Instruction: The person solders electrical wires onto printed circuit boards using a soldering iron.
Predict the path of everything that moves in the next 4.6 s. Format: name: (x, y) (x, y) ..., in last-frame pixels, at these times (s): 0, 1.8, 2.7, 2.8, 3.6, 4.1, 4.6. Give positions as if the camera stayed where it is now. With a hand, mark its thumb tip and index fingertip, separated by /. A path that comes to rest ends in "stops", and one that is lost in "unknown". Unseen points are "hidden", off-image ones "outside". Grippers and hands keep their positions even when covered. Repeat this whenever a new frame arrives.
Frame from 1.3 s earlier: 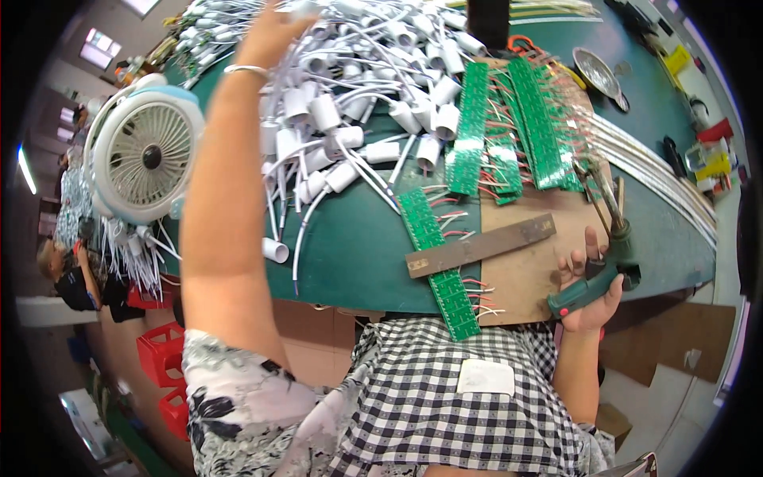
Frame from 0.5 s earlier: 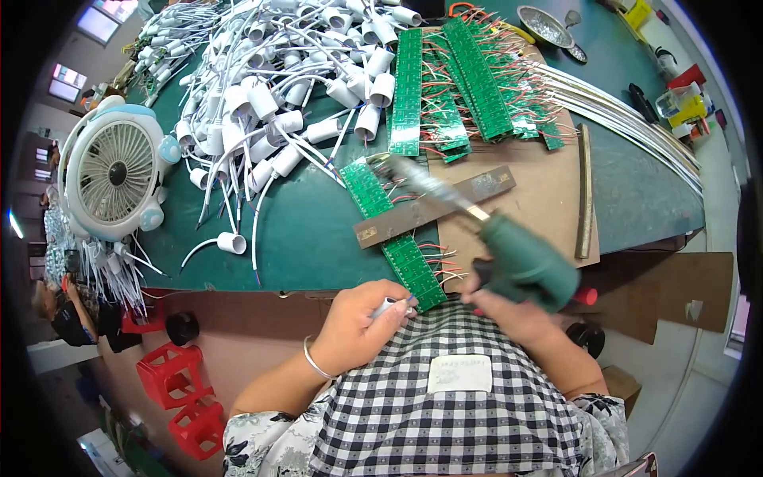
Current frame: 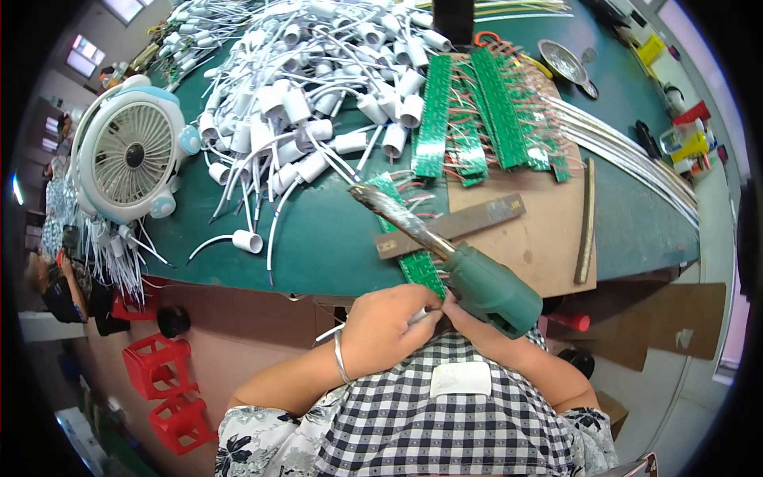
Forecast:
green soldering gun: (479, 281) (640, 203) (541, 213) (537, 212) (505, 236) (493, 250) (490, 250)
left hand: (435, 317)/(433, 308) (359, 224)/(358, 217) (361, 201)/(356, 194) (360, 201)/(355, 195) (360, 200)/(358, 194) (363, 203)/(360, 195) (363, 206)/(360, 197)
right hand: (442, 312)/(444, 291) (626, 246)/(626, 204) (520, 252)/(510, 228) (517, 253)/(505, 229) (482, 273)/(479, 242) (473, 284)/(470, 267) (471, 286)/(470, 268)

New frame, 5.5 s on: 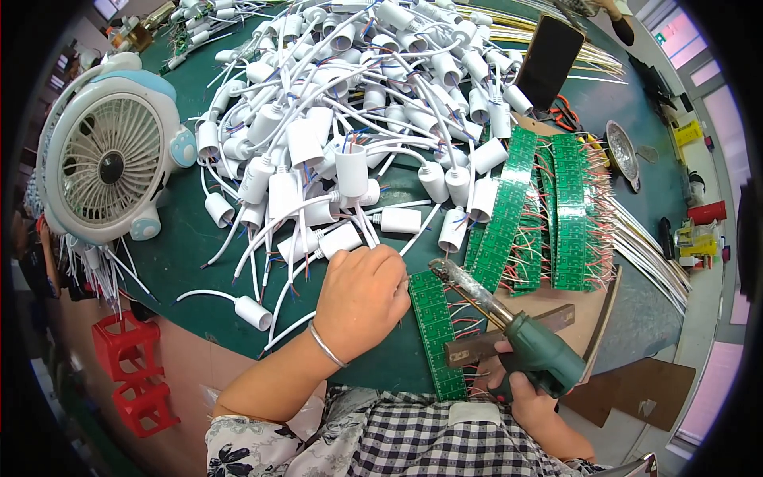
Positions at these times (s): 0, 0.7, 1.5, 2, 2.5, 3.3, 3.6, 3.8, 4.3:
green soldering gun: (533, 342) (530, 342) (513, 347) (557, 341) (568, 357) (573, 355) (570, 353) stops
white lamp socket with cord: (265, 123) (265, 123) (265, 123) (265, 123) (265, 123) (256, 168) (241, 142) (246, 102) (43, 201)
left hand: (396, 288)/(398, 279) (401, 287)/(398, 278) (396, 288)/(395, 284) (399, 286)/(395, 281) (400, 280)/(394, 272) (261, 201)/(242, 172) (239, 167)/(230, 151) (237, 114)/(235, 109) (32, 213)/(39, 170)
right hand: (509, 374)/(510, 338) (509, 374)/(509, 338) (487, 381)/(489, 361) (523, 373)/(530, 335) (539, 389)/(548, 350) stops

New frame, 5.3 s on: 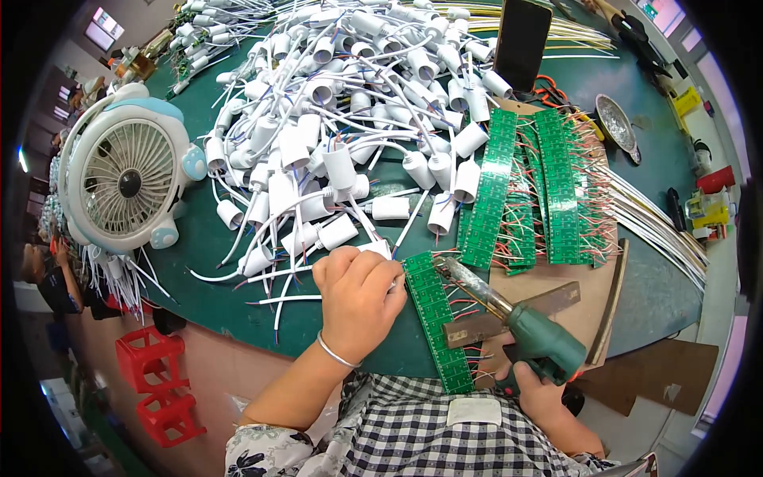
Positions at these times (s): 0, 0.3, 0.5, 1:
green soldering gun: (536, 334) (529, 342) (521, 350) (513, 347)
right hand: (515, 363)/(519, 328) (508, 371)/(508, 338) (494, 379)/(494, 362) (489, 379)/(490, 357)

